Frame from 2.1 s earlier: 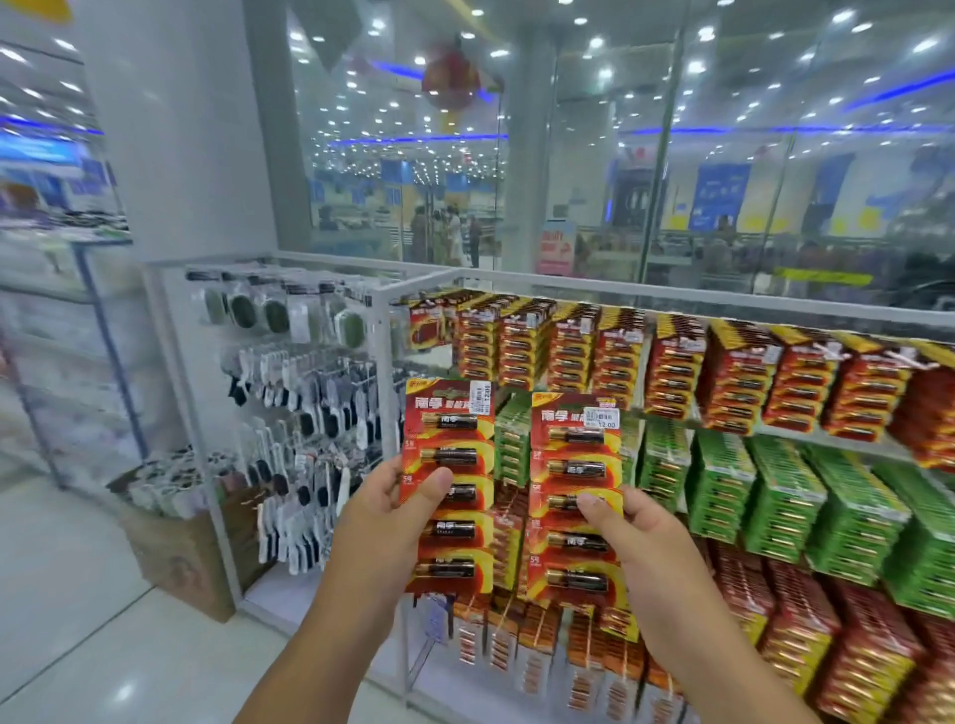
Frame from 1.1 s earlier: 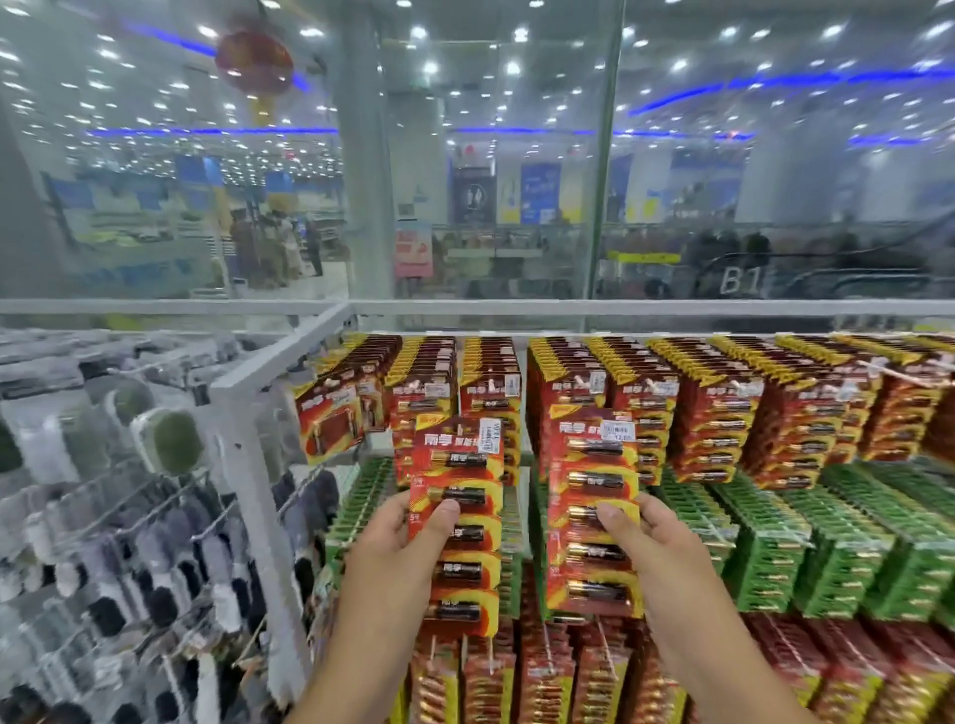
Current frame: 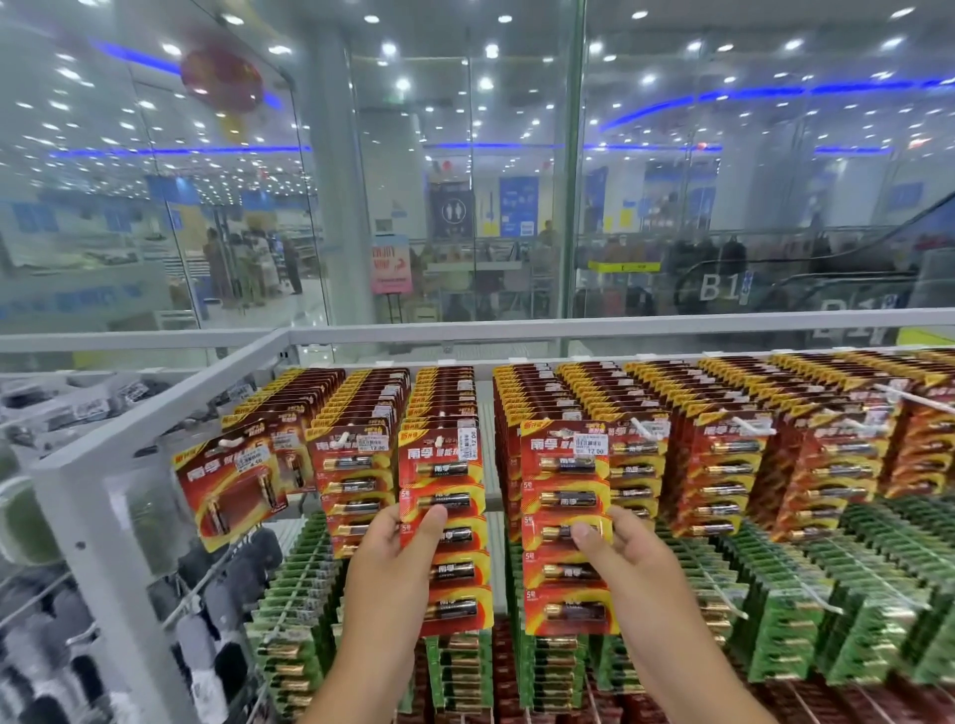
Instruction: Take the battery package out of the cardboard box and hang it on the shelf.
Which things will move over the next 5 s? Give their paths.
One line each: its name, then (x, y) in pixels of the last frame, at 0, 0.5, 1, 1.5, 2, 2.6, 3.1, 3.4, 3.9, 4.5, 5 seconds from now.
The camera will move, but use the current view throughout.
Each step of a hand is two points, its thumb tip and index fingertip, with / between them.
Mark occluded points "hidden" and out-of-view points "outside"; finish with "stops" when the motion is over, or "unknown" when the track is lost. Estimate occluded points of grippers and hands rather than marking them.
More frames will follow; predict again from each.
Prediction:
red and yellow battery pack: (445, 527) (441, 503) (443, 489) (440, 493) (440, 493) hidden hidden hidden hidden hidden hidden
red and yellow battery pack: (566, 530) (548, 497) (546, 488) (543, 488) (543, 488) hidden hidden hidden hidden hidden hidden
left hand: (440, 499)/(440, 496) (445, 478)/(425, 484) (446, 495)/(409, 484) (437, 560)/(411, 529) outside/(637, 710) unknown
right hand: (574, 503)/(593, 479) (554, 489)/(560, 489) (553, 486)/(570, 478) (549, 552)/(589, 520) outside unknown

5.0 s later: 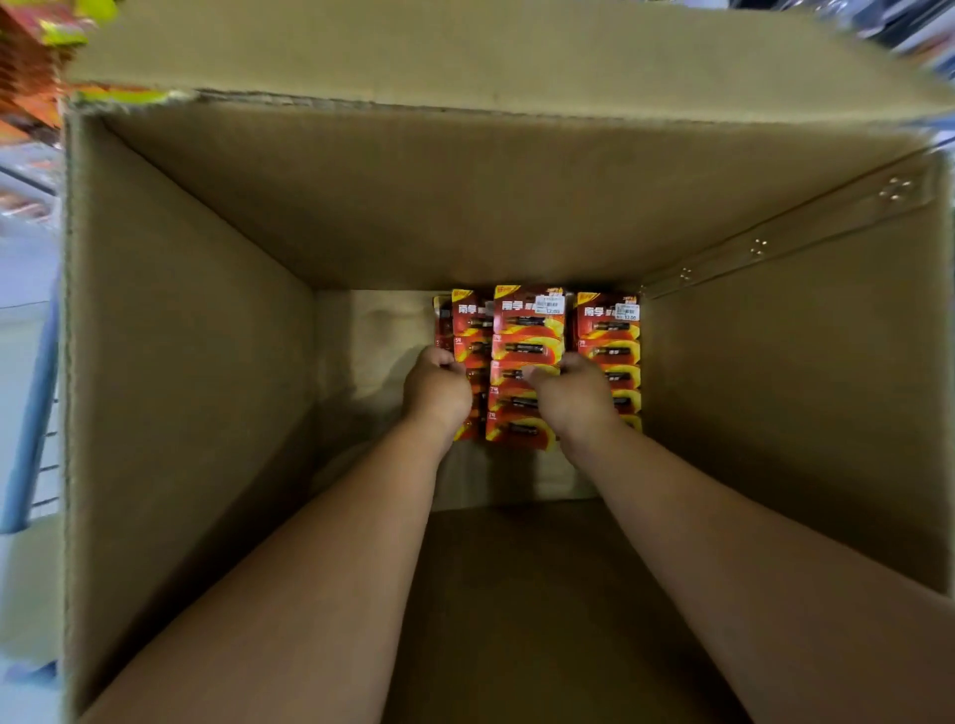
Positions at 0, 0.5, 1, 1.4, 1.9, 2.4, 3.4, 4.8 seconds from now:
red and yellow battery pack: (475, 366) (443, 379) (393, 391) (383, 397) (326, 395) (318, 388) (308, 396) hidden
red and yellow battery pack: hidden hidden (458, 374) (458, 374) (447, 381) (442, 379) (430, 378) hidden
red and yellow battery pack: (525, 366) (586, 385) (587, 371) (570, 374) (539, 387) (539, 387) (539, 387) hidden
left hand: (451, 364)/(457, 357) (430, 352)/(423, 351) (388, 379)/(380, 369) (382, 383)/(373, 377) (319, 377)/(305, 366) (312, 368)/(302, 358) (298, 367)/(287, 360) unknown
right hand: (529, 364)/(535, 355) (594, 381)/(592, 377) (593, 363)/(600, 362) (585, 369)/(610, 346) (413, 390)/(462, 362) (417, 373)/(460, 353) (422, 361)/(428, 352) unknown

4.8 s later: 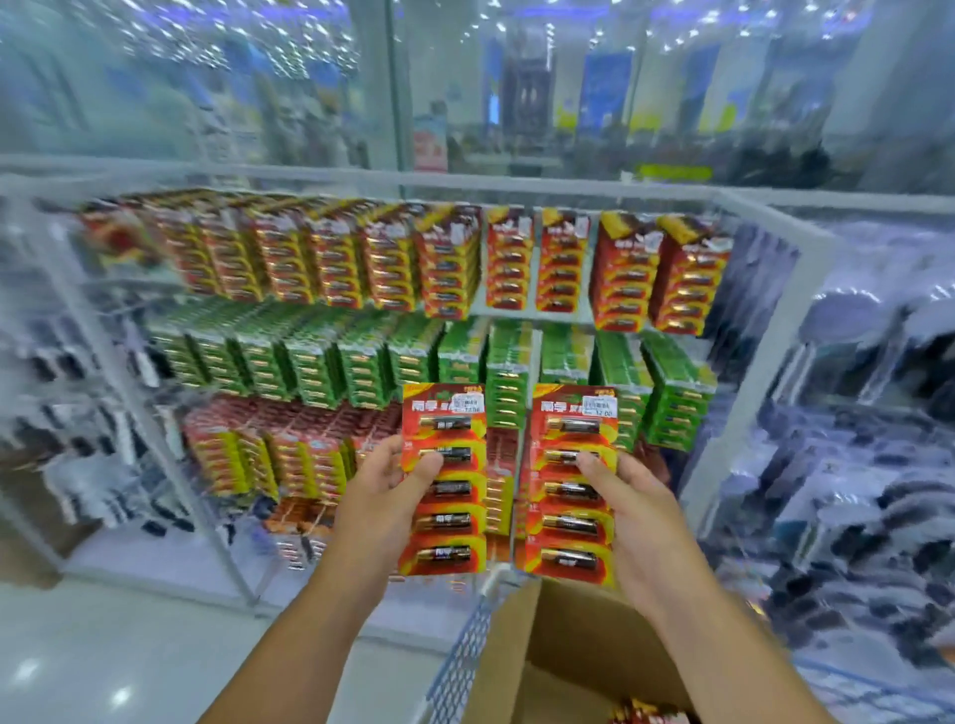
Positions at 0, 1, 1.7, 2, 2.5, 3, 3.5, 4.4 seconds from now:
red and yellow battery pack: (443, 479) (99, 342) (275, 278) (302, 274) (319, 272) (334, 270) stops
red and yellow battery pack: (571, 484) (194, 345) (331, 276) (356, 273) (376, 278) (386, 271) stops
left hand: (436, 452)/(434, 441) (62, 308)/(74, 304) (263, 249)/(262, 247) (283, 236)/(292, 241) (302, 235)/(310, 247) (320, 256)/(315, 262) (307, 277)/(305, 273) (415, 451)/(418, 437)
right hand: (581, 454)/(570, 452) (184, 304)/(172, 308) (337, 243)/(328, 246) (360, 242)/(354, 244) (373, 247)/(381, 253) (385, 253)/(393, 259) (374, 279)/(393, 277) (479, 497)/(500, 493)

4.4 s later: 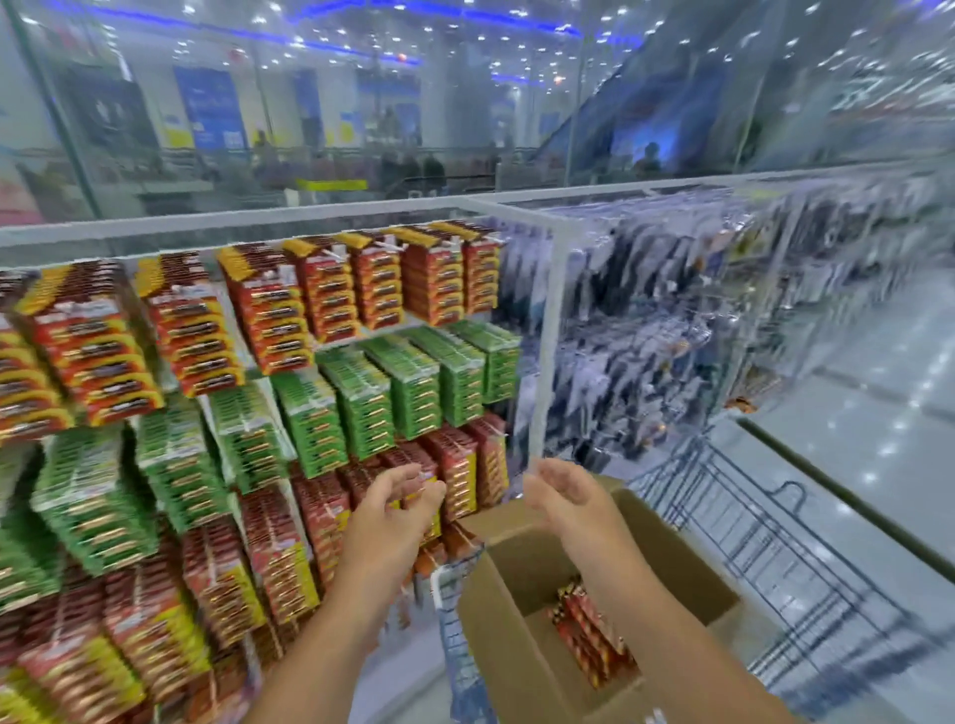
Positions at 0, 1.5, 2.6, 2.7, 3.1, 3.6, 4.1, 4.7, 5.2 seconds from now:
red and yellow battery pack: hidden (608, 591) (622, 568) (625, 557) (633, 491) (594, 393) (479, 321) (425, 299) (412, 297)
red and yellow battery pack: hidden (592, 596) (598, 586) (600, 570) (601, 498) (554, 416) (433, 332) (369, 311) (362, 305)
left hand: (437, 478)/(427, 467) (585, 606)/(575, 607) (593, 581)/(590, 583) (593, 564)/(587, 565) (592, 489)/(582, 493) (544, 407)/(535, 414) (420, 313)/(414, 315) (355, 291)/(354, 295) (356, 270)/(333, 293)
right hand: (526, 471)/(531, 461) (615, 582)/(621, 584) (619, 556)/(615, 555) (623, 542)/(619, 543) (629, 474)/(621, 477) (592, 374)/(581, 378) (476, 295)/(465, 301) (422, 271)/(412, 281) (408, 269)/(403, 282)

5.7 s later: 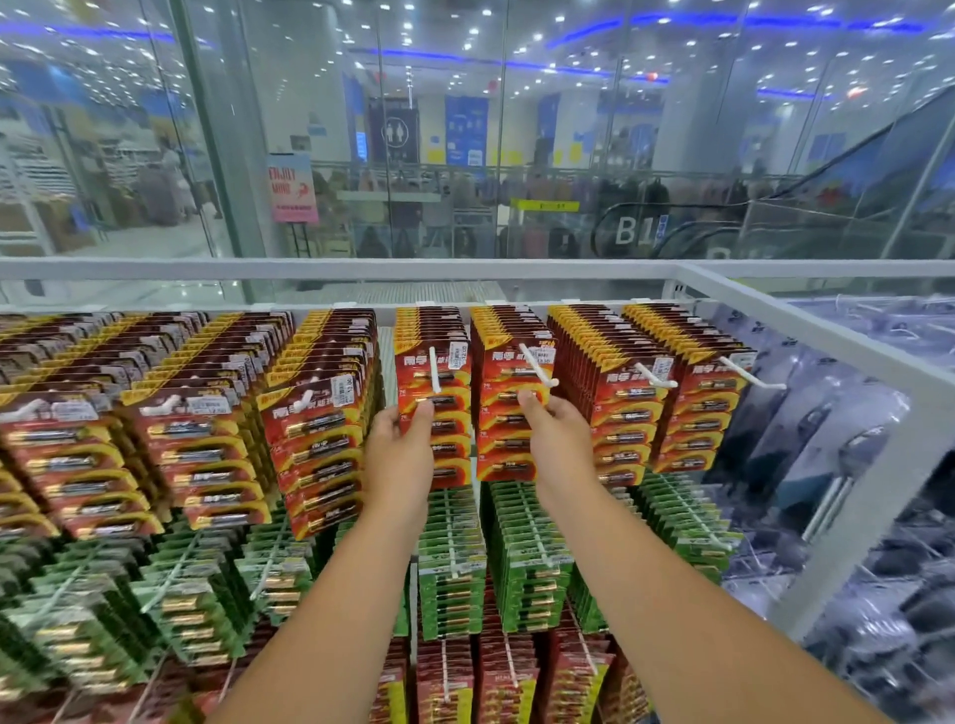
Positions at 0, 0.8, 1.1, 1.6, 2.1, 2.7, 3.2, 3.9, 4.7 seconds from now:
red and yellow battery pack: hidden hidden outside outside outside outside outside outside (468, 610)
red and yellow battery pack: hidden hidden outside outside outside outside outside outside (609, 583)
left hand: (422, 397)/(420, 401) (516, 556)/(487, 527) (656, 680)/(618, 644) outside outside outside outside outside (452, 603)/(449, 576)
right hand: (521, 389)/(516, 394) (598, 572)/(610, 551) outside outside outside outside outside outside (622, 570)/(603, 553)

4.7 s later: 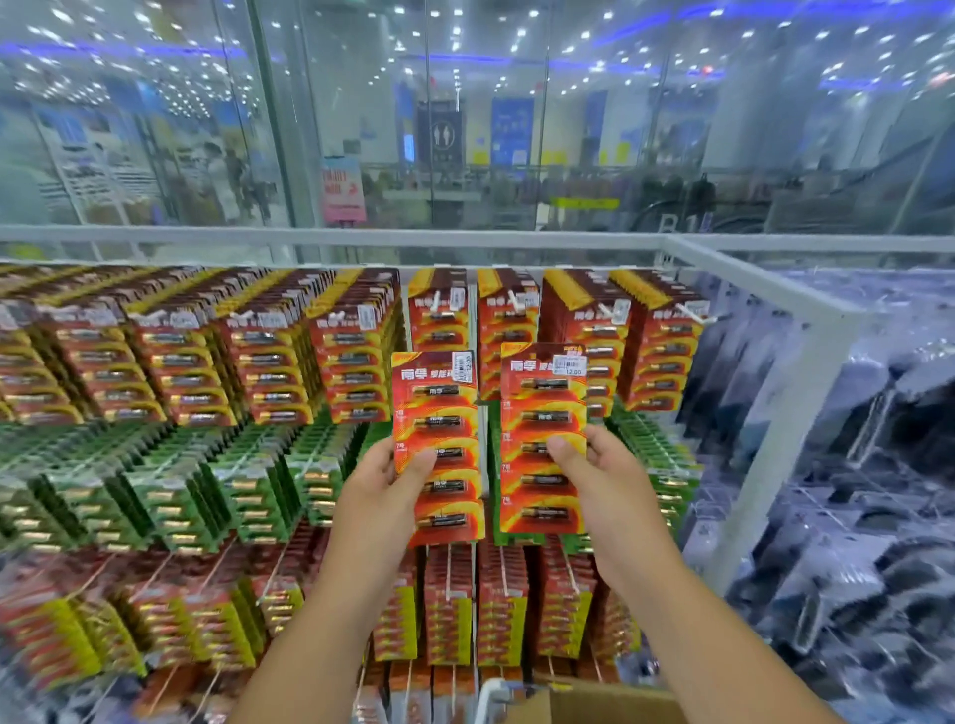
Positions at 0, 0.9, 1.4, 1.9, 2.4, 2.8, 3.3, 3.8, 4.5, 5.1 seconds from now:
red and yellow battery pack: (439, 446) (433, 380) (437, 356) (437, 347) (436, 342) (436, 342) hidden hidden hidden hidden
red and yellow battery pack: (543, 439) (518, 380) (508, 359) (505, 349) (504, 342) (504, 342) hidden hidden hidden hidden
left hand: (428, 442)/(429, 431) (427, 371)/(424, 364) (434, 359)/(426, 359) (432, 352)/(420, 354) (445, 399)/(416, 391) (530, 507)/(512, 491) (680, 718)/(655, 697) outside outside outside
right hand: (553, 430)/(544, 424) (528, 363)/(534, 360) (520, 346)/(515, 358) (521, 343)/(516, 351) (500, 396)/(532, 394) (610, 532)/(627, 523) outside outside outside outside

